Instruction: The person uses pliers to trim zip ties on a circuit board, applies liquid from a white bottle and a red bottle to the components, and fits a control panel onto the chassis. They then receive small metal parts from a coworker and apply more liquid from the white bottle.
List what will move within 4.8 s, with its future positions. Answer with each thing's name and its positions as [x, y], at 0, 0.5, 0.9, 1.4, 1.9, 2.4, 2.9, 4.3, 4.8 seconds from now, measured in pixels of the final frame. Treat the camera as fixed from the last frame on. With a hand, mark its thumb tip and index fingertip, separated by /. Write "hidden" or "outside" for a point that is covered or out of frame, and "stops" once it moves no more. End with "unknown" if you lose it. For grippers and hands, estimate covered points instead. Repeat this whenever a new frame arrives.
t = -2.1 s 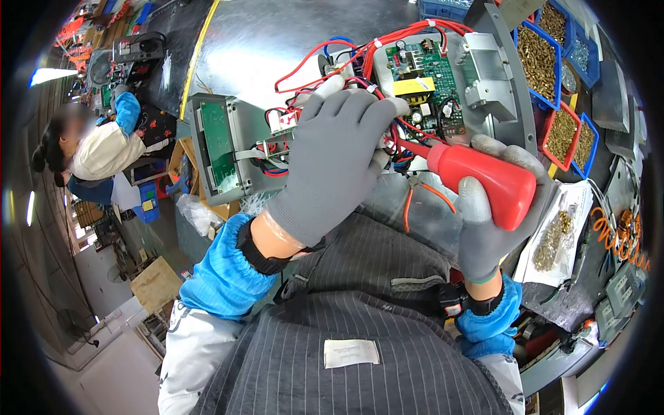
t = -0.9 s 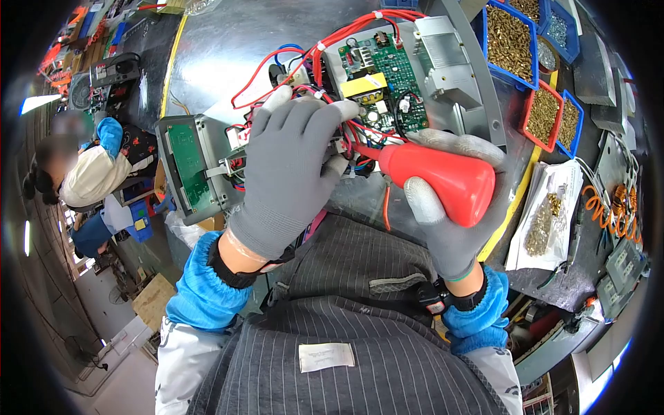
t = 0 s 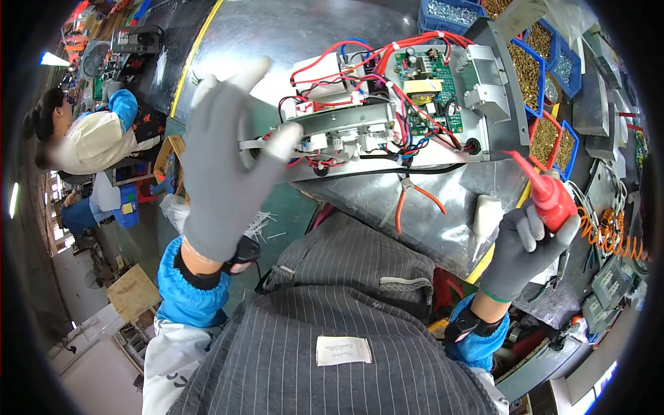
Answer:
red squeeze bottle: [550, 199] [440, 214] [417, 205] [395, 210] [386, 209] [381, 207] [382, 207] [370, 207] [366, 206]
left hand: [286, 131]/[267, 68] [243, 127]/[224, 92] [247, 128]/[232, 92] [245, 134]/[229, 101] [251, 134]/[230, 102] [249, 127]/[233, 97] [251, 129]/[234, 97] [244, 135]/[228, 101] [245, 136]/[227, 102]
right hand: [578, 222]/[555, 175] [415, 227]/[483, 198] [390, 209]/[450, 191] [372, 209]/[420, 199] [366, 204]/[407, 195] [362, 201]/[406, 189] [364, 202]/[405, 190] [347, 212]/[401, 200] [348, 210]/[394, 194]

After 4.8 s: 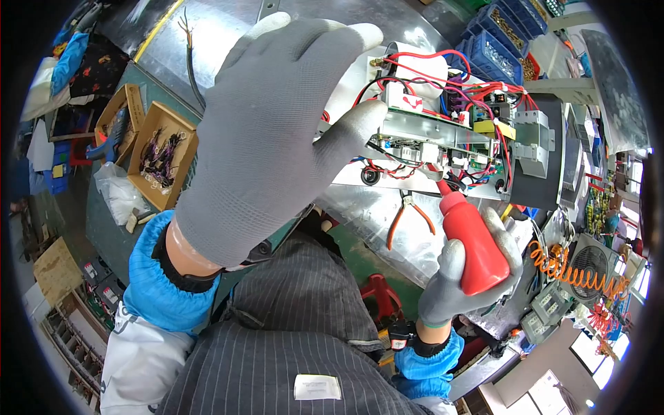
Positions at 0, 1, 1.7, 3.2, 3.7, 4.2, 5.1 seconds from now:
red squeeze bottle: [473, 242] [475, 239] [472, 238] [464, 238] [475, 229] [513, 250] [532, 255]
open metal chassis with circuit boards and control panel: [417, 124] [422, 128] [429, 131] [428, 131] [428, 132] [424, 129] [411, 123]
left hand: [355, 106]/[378, 40] [371, 107]/[397, 44] [367, 107]/[390, 43] [361, 107]/[384, 45] [362, 108]/[385, 46] [359, 107]/[378, 38] [360, 104]/[365, 32]
right hand: [454, 243]/[502, 235] [456, 242]/[506, 233] [443, 241]/[500, 230] [432, 243]/[494, 230] [473, 236]/[493, 210] [537, 266]/[527, 224] [523, 267]/[573, 222]

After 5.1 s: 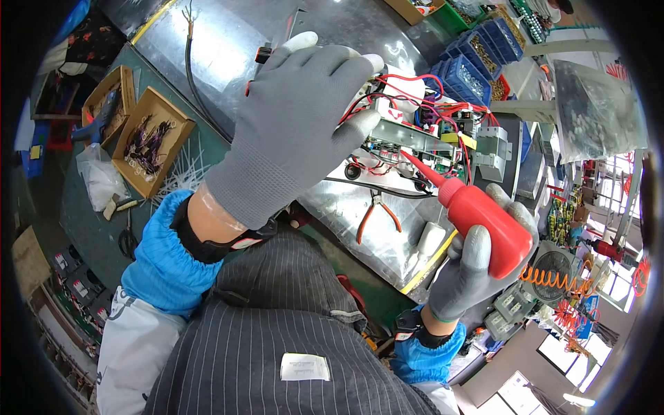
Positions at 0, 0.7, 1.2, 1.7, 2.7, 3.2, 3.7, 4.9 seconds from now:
red squeeze bottle: [485, 224] [483, 226] [483, 226] [486, 227] [489, 229] [542, 190] [598, 141] [380, 41]
open metal chassis with circuit boards and control panel: [394, 130] [394, 133] [393, 133] [393, 133] [394, 132] [375, 124] stops
left hand: [365, 113]/[378, 63] [364, 112]/[375, 64] [362, 113]/[374, 63] [363, 111]/[374, 64] [359, 110]/[376, 64] [322, 237]/[334, 204] [324, 211]/[336, 170] [336, 173]/[328, 146]
right hand: [477, 227]/[517, 204] [466, 228]/[519, 208] [467, 225]/[520, 207] [473, 227]/[521, 209] [484, 230]/[522, 206] [575, 213]/[550, 174] [634, 167]/[605, 140] [359, 39]/outside

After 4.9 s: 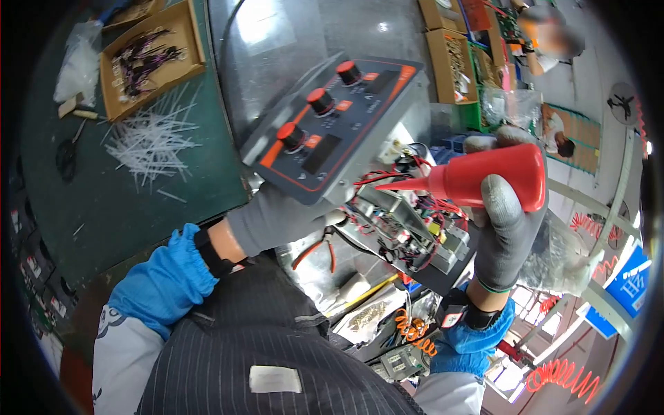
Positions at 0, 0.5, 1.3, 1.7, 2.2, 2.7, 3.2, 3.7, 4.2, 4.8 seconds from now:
red squeeze bottle: [486, 178] [526, 193] [440, 165] [434, 166] [431, 175] [427, 177] [429, 176] [428, 174] [428, 174] [416, 169]
left hand: [337, 217]/[345, 190] [332, 209]/[344, 192] [341, 199]/[357, 175] [339, 208]/[357, 180] [341, 202]/[356, 175] [343, 201]/[360, 175] [337, 204]/[361, 171] [337, 200]/[361, 173] [339, 200]/[361, 171] [346, 197]/[363, 163]
right hand: [492, 185]/[499, 130] [540, 206]/[537, 142] [414, 185]/[444, 130] [410, 181]/[443, 123] [402, 191]/[439, 130] [395, 191]/[432, 131] [399, 190]/[434, 126] [395, 189]/[432, 124] [395, 187]/[430, 123] [380, 184]/[419, 123]

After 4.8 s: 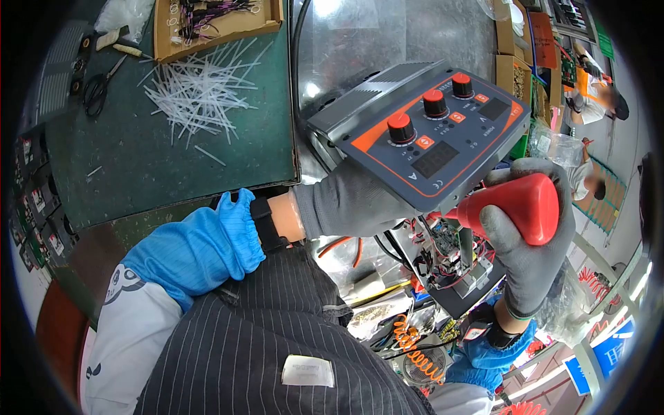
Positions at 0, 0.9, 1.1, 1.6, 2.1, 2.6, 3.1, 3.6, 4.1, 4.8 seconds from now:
red squeeze bottle: [510, 209] [504, 202] [505, 203] [508, 206] [528, 229] [559, 298] [501, 367] [445, 372] [401, 330] [369, 308]
open metal chassis with circuit boards and control panel: [434, 189] [434, 189] [434, 189] [434, 189] [434, 189] [434, 189] [434, 189] [434, 189] [436, 206] [443, 229]
left hand: [418, 206]/[445, 179] [404, 211]/[440, 182] [403, 209]/[441, 180] [407, 209]/[443, 179] [407, 206]/[440, 180] [395, 207]/[421, 199] [393, 217]/[424, 206] [482, 298]/[527, 295] [507, 184]/[537, 148] [504, 170]/[529, 135]
right hand: [484, 215]/[517, 164] [465, 213]/[503, 165] [467, 214]/[502, 164] [480, 214]/[514, 163] [534, 239]/[554, 185] [586, 317]/[581, 277] [508, 382]/[511, 359] [444, 388]/[448, 372] [399, 339]/[398, 328] [359, 307]/[365, 311]

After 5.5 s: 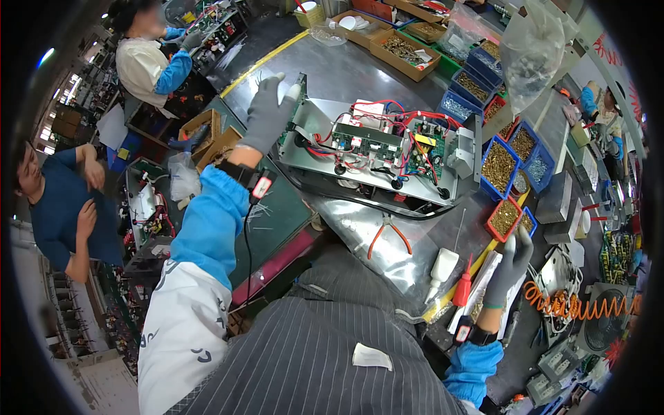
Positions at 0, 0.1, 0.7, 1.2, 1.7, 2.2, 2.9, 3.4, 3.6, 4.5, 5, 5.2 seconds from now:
open metal chassis with circuit boards and control panel: [379, 145] [379, 145] [367, 145] [367, 149] [361, 187] [353, 230] [349, 255] [356, 221] [363, 184] [368, 130] stops
left hand: [296, 91]/[282, 76] [289, 101]/[277, 85] [268, 119]/[259, 101] [284, 124]/[283, 107] [268, 218]/[263, 197] [263, 262]/[268, 252] [268, 272]/[271, 275] [268, 256]/[270, 252] [266, 228]/[255, 191] [319, 96]/[310, 63] [313, 100]/[297, 70] [313, 98]/[297, 69]
right hand: [512, 241]/[519, 230] [511, 223]/[516, 209] [470, 128]/[478, 122] [475, 158]/[477, 150] [462, 239]/[481, 228] [442, 280]/[460, 269] [434, 329]/[433, 324] [446, 273]/[458, 260] [461, 232]/[469, 221] [453, 112]/[474, 96] [452, 97]/[459, 94] [461, 97]/[460, 94]

